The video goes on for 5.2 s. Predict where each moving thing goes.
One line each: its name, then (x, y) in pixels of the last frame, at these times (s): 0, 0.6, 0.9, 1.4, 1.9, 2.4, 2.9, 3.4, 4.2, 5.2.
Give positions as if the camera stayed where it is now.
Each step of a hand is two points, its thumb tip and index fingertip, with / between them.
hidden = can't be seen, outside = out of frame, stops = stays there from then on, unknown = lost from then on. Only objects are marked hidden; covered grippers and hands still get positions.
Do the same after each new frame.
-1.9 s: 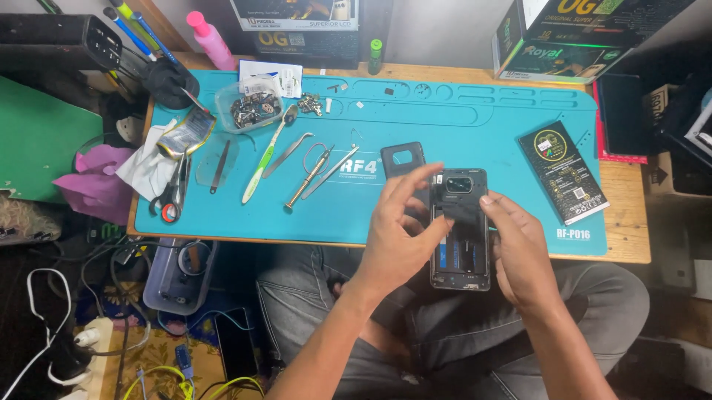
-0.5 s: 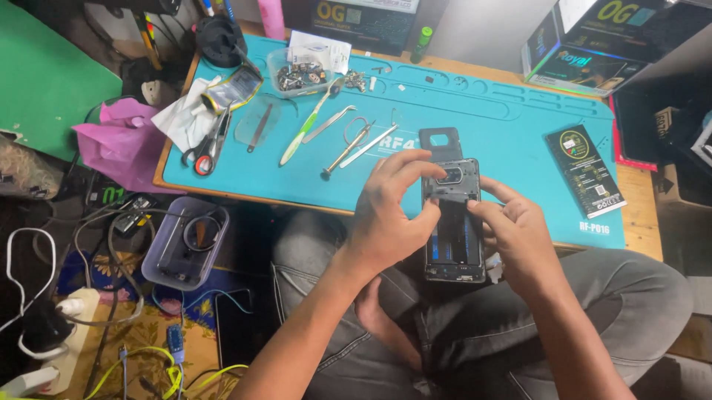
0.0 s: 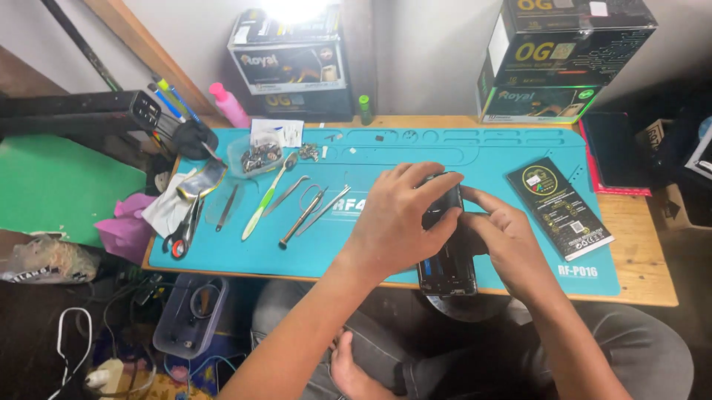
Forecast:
opened black smartphone: (446, 239) (469, 237) (479, 230) (478, 220) (483, 226) (472, 231) (472, 232) (474, 235) (473, 241) (473, 243)
black inner motherboard cover: (443, 198) (479, 161) (461, 177) (434, 200) (425, 192) (485, 190) (482, 193) (475, 204) (464, 214) (463, 216)
left hand: (453, 208)/(461, 179) (477, 156)/(488, 153) (445, 176)/(444, 179) (464, 200)/(461, 203) (431, 197)/(423, 175) (471, 193)/(497, 190) (462, 204)/(492, 192) (456, 191)/(449, 166) (458, 187)/(465, 185) (478, 191)/(483, 188)
right hand: (461, 218)/(451, 190) (491, 217)/(474, 199) (500, 213)/(498, 195) (493, 207)/(491, 188) (494, 206)/(498, 191) (491, 215)/(483, 195) (498, 207)/(484, 192) (488, 210)/(480, 198) (480, 222)/(473, 210) (477, 227)/(470, 216)

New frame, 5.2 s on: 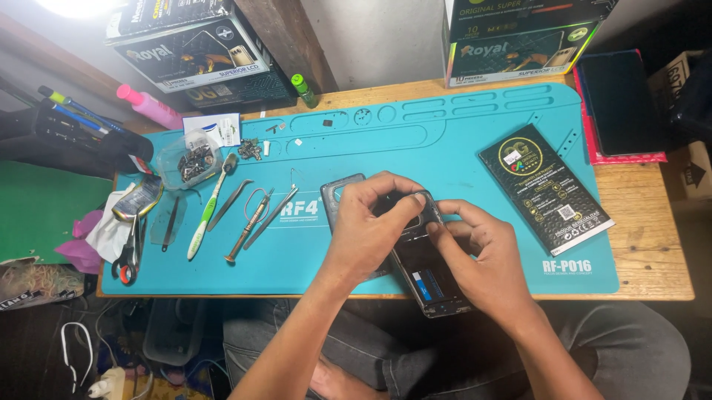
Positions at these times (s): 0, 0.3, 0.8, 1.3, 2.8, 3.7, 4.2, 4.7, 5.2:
opened black smartphone: (426, 256) (428, 254) (435, 241) (434, 242) (444, 234) (438, 234) (435, 236) (455, 219) (462, 216)
black inner motherboard cover: (413, 222) (415, 221) (428, 214) (428, 216) (439, 202) (436, 200) (432, 201) (457, 184) (463, 181)
left hand: (423, 195)/(429, 191) (425, 195)/(432, 188) (403, 192)/(416, 183) (408, 198)/(420, 187) (410, 193)/(414, 183) (432, 206)/(423, 199) (421, 203)/(419, 199) (354, 341)/(348, 331) (343, 344)/(332, 332)
right hand: (434, 232)/(427, 216) (433, 229)/(425, 211) (451, 214)/(450, 196) (453, 215)/(448, 201) (461, 201)/(454, 185) (451, 209)/(452, 187) (454, 206)/(450, 186) (466, 192)/(478, 177) (474, 188)/(488, 176)

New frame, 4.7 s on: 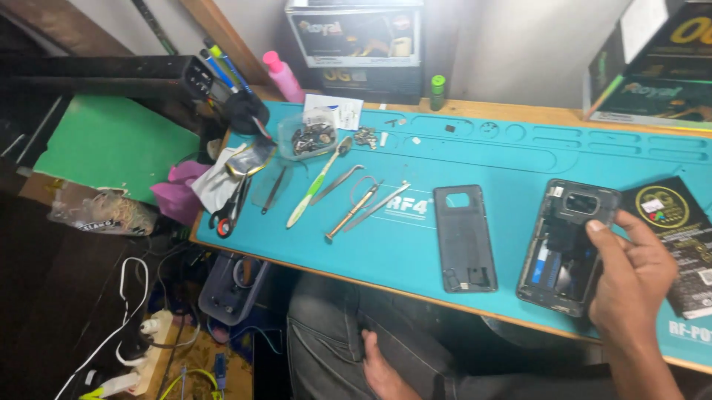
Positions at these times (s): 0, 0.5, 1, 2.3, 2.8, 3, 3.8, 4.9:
opened black smartphone: (567, 247) (571, 246) (562, 232) (559, 232) (561, 233) (561, 233) (562, 228) (567, 220)
black inner motherboard cover: (578, 212) (580, 212) (571, 199) (569, 201) (570, 202) (572, 202) (568, 197) (578, 190)
small metal screwdriver: (352, 213) (352, 213) (354, 206) (421, 246) (463, 285) (453, 282) (478, 246) (518, 231)
left hand: (406, 343)/(400, 332) (387, 343)/(380, 329) (349, 213)/(350, 202) (427, 251)/(436, 243) (471, 287)/(480, 281) (464, 286)/(472, 281) (486, 251)/(495, 246) (532, 232)/(540, 226)
right hand: (591, 223)/(605, 210) (597, 221)/(615, 212) (588, 209)/(612, 195) (582, 207)/(581, 193) (583, 208)/(581, 193) (584, 208)/(581, 192) (571, 219)/(584, 188) (557, 223)/(552, 218)

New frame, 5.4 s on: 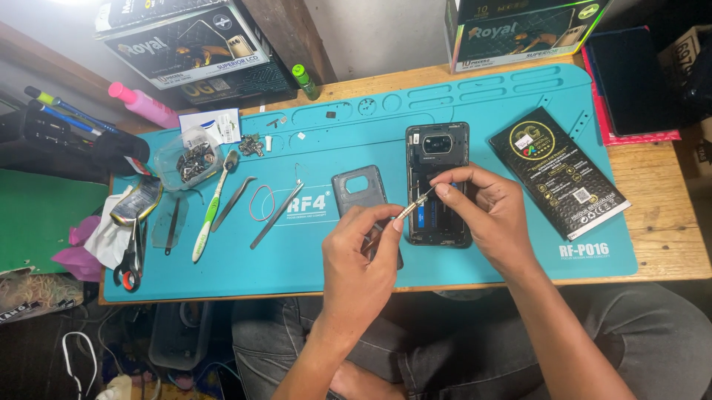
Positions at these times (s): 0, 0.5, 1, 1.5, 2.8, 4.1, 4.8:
opened black smartphone: (438, 184) (438, 184) (437, 190) (442, 190) (486, 186) (485, 191) (485, 194)
black inner motherboard cover: (437, 153) (437, 153) (434, 160) (443, 159) (478, 154) (476, 146) (470, 152)
small metal screwdriver: (399, 218) (399, 217) (387, 200) (392, 194) (454, 197) (490, 171) (482, 166)
left hand: (395, 222)/(404, 211) (396, 221)/(404, 211) (385, 205)/(393, 195) (394, 196)/(400, 187) (470, 194)/(467, 188) (481, 183)/(471, 169) (479, 177)/(455, 201)
right hand: (440, 190)/(435, 185) (442, 190)/(436, 186) (452, 184)/(462, 143) (467, 173)/(459, 150) (498, 170)/(491, 138) (492, 176)/(490, 146) (490, 177)/(483, 146)

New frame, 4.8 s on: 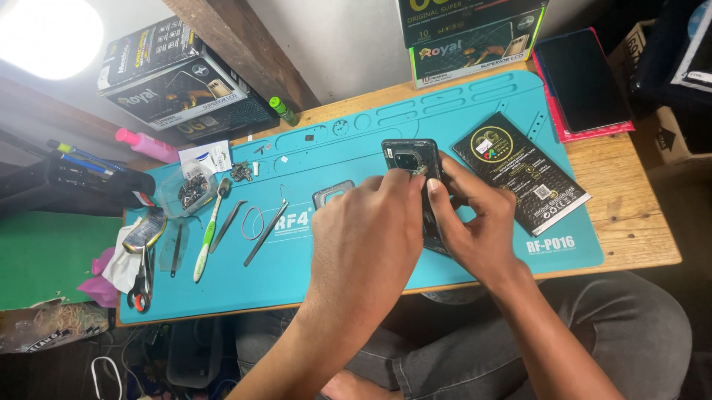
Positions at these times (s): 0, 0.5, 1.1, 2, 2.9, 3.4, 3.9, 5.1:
opened black smartphone: (424, 198) (419, 205) (407, 209) (407, 209) (413, 198) (428, 176) stops
black inner motherboard cover: (411, 162) (414, 169) (403, 173) (403, 173) (409, 168) (426, 154) stops
small metal screwdriver: (417, 173) (385, 205) (379, 216) (379, 225) (373, 215) (399, 195) (407, 192) (406, 188)
left hand: (416, 183)/(399, 206) (397, 198)/(399, 195) (386, 210)/(387, 203) (387, 220)/(390, 212) (380, 210)/(385, 201) (409, 193)/(412, 177) (418, 194)/(417, 167) (418, 185)/(408, 170)
right hand: (435, 182)/(428, 155) (441, 180)/(438, 156) (404, 195)/(405, 190) (416, 190)/(410, 184) (423, 190)/(450, 127) (434, 187)/(457, 140) (431, 189)/(450, 142) (431, 191)/(449, 145)

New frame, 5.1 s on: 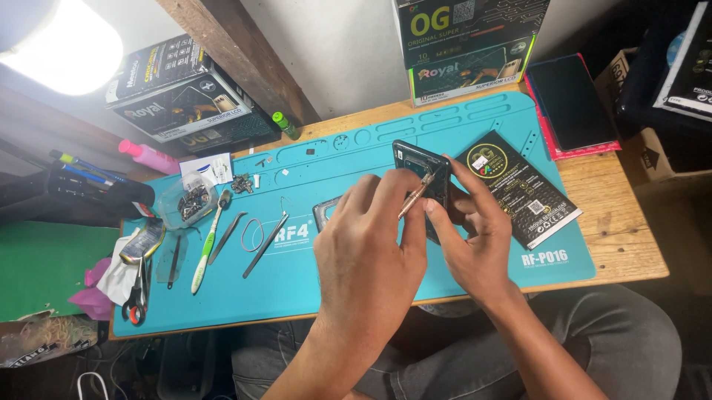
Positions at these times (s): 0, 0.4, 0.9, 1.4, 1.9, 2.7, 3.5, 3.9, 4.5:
opened black smartphone: (425, 193) (427, 193) (427, 208) (421, 211) (417, 215) (417, 215) (417, 210) stops
black inner motherboard cover: (422, 169) (423, 169) (426, 174) (418, 180) (413, 181) (413, 181) (415, 183) stops
small metal screwdriver: (409, 201) (421, 186) (400, 213) (392, 216) (400, 227) (391, 241) (381, 237) stops
left hand: (421, 199)/(411, 184) (427, 194)/(412, 186) (395, 206)/(401, 247) (388, 211)/(406, 236) (401, 221)/(411, 234) (396, 239)/(403, 242) (386, 235)/(388, 226) (390, 231)/(391, 222) (398, 226)/(381, 208)
right hand: (432, 204)/(449, 161) (432, 203)/(450, 157) (438, 198)/(449, 166) (433, 202)/(445, 195) (423, 211)/(420, 211) (433, 208)/(426, 210) (424, 207)/(455, 147) (429, 211)/(449, 168) (428, 213)/(450, 176)

